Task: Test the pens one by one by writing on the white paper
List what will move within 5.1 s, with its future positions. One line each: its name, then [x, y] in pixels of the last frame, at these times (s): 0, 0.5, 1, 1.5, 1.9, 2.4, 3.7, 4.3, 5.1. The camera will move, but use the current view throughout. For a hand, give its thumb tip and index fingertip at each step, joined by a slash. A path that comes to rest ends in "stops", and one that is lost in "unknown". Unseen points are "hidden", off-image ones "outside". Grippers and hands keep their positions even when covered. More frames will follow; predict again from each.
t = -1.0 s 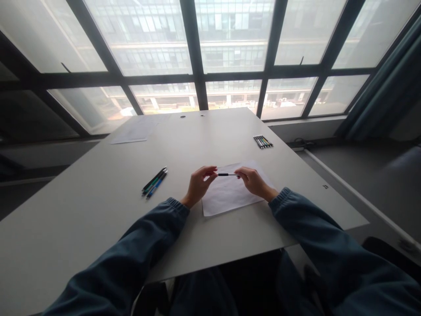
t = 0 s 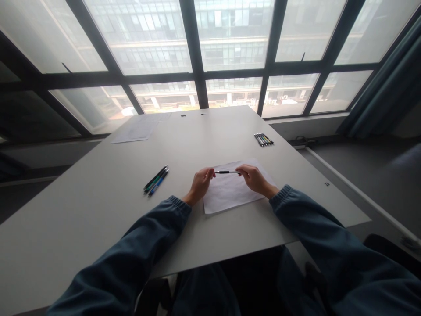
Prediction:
black and white pen: [230, 172] [229, 173] [230, 172] [230, 173] [230, 172] [229, 174] [255, 172] [253, 166] [253, 172]
left hand: [214, 168]/[214, 178] [218, 171]/[217, 177] [222, 175]/[219, 173] [219, 172]/[217, 180] [221, 174]/[221, 172] [220, 173]/[216, 182] [208, 167]/[213, 169] [214, 178]/[218, 176] [219, 180]/[219, 176]
right hand: [239, 170]/[235, 173] [239, 171]/[235, 174] [240, 171]/[236, 174] [239, 171]/[234, 174] [240, 170]/[235, 173] [238, 171]/[234, 172] [262, 153]/[264, 166] [262, 151]/[247, 160] [235, 175]/[242, 181]

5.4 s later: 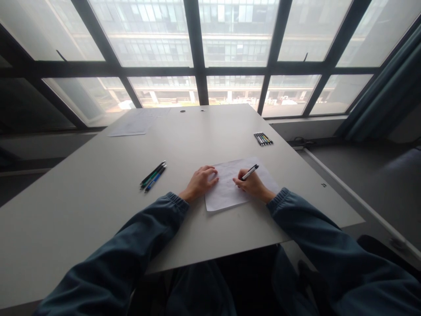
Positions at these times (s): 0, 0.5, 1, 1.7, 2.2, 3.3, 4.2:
black and white pen: [248, 174] [247, 175] [246, 173] [233, 170] [230, 169] [223, 171] [255, 144]
left hand: [218, 178]/[219, 174] [218, 178]/[219, 174] [219, 172]/[221, 168] [222, 176]/[219, 177] [220, 174]/[219, 171] [212, 166]/[213, 166] [211, 166]/[214, 161]
right hand: [233, 179]/[240, 182] [234, 180]/[239, 183] [238, 169]/[234, 172] [249, 160]/[237, 167] [244, 164]/[237, 165] [238, 176]/[237, 177] [263, 146]/[263, 148]

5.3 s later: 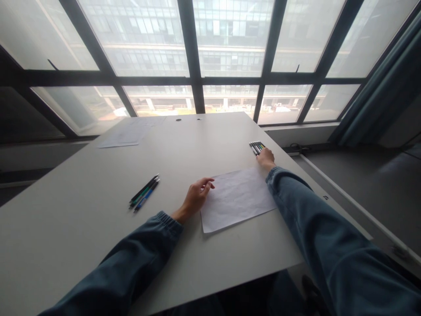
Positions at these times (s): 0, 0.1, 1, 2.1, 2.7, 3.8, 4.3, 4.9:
blue pen with black grip: [146, 197] [146, 197] [146, 197] [154, 193] [220, 176] [232, 178] stops
left hand: [211, 183]/[215, 181] [211, 183]/[215, 181] [208, 187]/[210, 181] [165, 179]/[159, 181] [204, 173]/[204, 173] [214, 180]/[213, 178] stops
right hand: [258, 157]/[261, 153] [258, 157]/[261, 155] [253, 173]/[253, 172] [257, 166]/[255, 166] [246, 168]/[243, 169] [246, 177]/[247, 174] stops

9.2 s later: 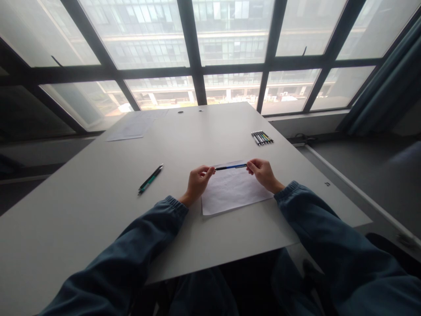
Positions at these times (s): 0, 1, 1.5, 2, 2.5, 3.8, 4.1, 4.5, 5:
left hand: [215, 168]/[215, 173] [215, 168]/[215, 174] [215, 167]/[215, 174] [214, 167]/[215, 175] [214, 167]/[215, 176] [213, 167]/[214, 178] [213, 167]/[214, 179] [213, 167]/[211, 181] [212, 166]/[210, 181]

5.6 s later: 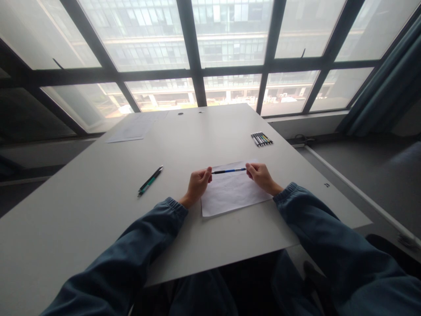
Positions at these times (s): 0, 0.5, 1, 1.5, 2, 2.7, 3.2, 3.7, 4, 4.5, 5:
left hand: [212, 168]/[210, 183] [214, 169]/[215, 176] [216, 171]/[216, 168] [216, 171]/[216, 170] [215, 173]/[217, 175] [218, 173]/[216, 166] [215, 172]/[215, 172] [213, 170]/[212, 181] [214, 170]/[215, 168] [216, 172]/[216, 172] [215, 171]/[215, 175]
right hand: [245, 163]/[249, 176] [245, 164]/[247, 172] [242, 168]/[242, 169] [243, 166]/[244, 174] [243, 165]/[245, 176] unknown

